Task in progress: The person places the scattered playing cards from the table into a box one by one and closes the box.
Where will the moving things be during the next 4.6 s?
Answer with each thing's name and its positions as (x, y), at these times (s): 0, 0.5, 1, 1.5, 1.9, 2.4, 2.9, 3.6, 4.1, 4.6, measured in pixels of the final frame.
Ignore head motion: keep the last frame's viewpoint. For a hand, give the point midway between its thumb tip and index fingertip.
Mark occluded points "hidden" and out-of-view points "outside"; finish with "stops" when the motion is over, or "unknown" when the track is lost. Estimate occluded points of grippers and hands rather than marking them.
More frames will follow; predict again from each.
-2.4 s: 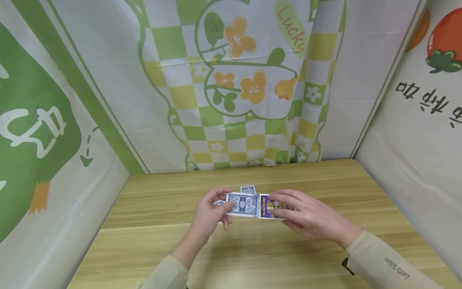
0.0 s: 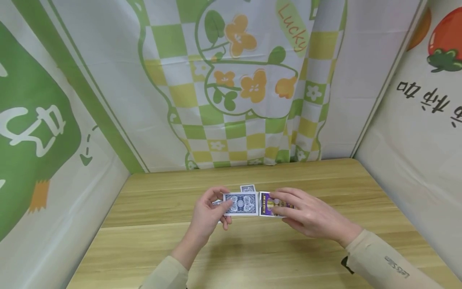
blue-backed playing card: (240, 204) (241, 206) (242, 207) (246, 205) (255, 206) (262, 205) hidden hidden hidden hidden
left hand: (225, 197) (226, 199) (227, 199) (230, 196) (236, 198) (241, 201) (246, 207) (235, 203) (216, 201) (213, 203)

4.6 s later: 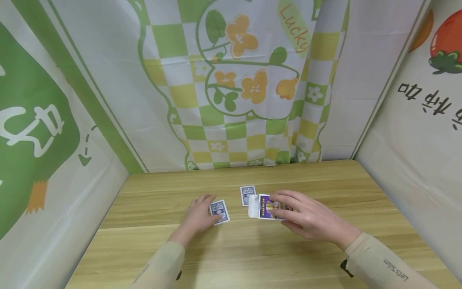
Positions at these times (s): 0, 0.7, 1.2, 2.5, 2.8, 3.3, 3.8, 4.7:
blue-backed playing card: (219, 212) (217, 212) (213, 222) (210, 226) (209, 227) (208, 227) (209, 224) (210, 219)
left hand: (213, 204) (211, 205) (208, 218) (205, 223) (205, 224) (205, 224) (206, 219) (200, 206)

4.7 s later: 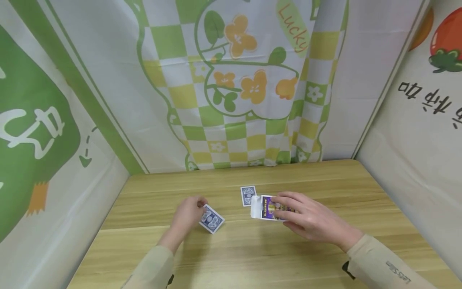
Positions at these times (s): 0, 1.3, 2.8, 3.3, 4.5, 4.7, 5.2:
blue-backed playing card: (210, 219) (235, 197) (243, 206) (244, 206) (254, 207) (256, 207) (259, 208)
left hand: (200, 206) (216, 190) (225, 198) (226, 198) (233, 199) stops

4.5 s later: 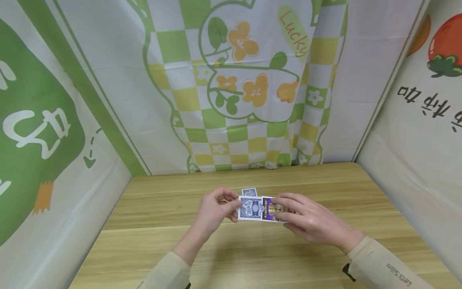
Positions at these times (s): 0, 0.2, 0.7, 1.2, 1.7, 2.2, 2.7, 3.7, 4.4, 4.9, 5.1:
blue-backed playing card: (255, 208) (257, 208) (261, 209) (265, 208) (269, 209) hidden hidden hidden hidden hidden hidden
blue-backed playing card: (250, 197) (250, 197) (250, 197) (250, 197) (250, 197) (250, 197) (250, 197) (250, 197) (248, 199) (242, 207) (241, 208)
left hand: (234, 199) (235, 199) (238, 200) (244, 205) (249, 212) (250, 215) (242, 204) (243, 202) (245, 209) (239, 212) (237, 212)

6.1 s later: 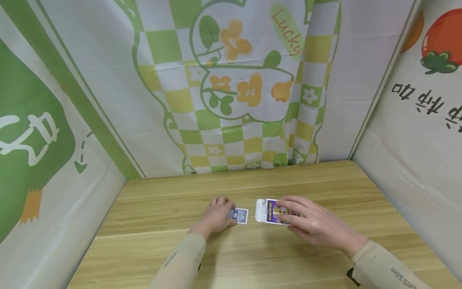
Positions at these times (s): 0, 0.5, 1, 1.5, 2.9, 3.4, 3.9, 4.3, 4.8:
blue-backed playing card: (237, 216) (234, 223) (231, 223) (227, 222) (237, 204) (243, 206) (246, 209) (247, 211) (248, 214)
left hand: (230, 213) (228, 221) (228, 220) (225, 215) (227, 197) (233, 198) (237, 201) (238, 203) (239, 206)

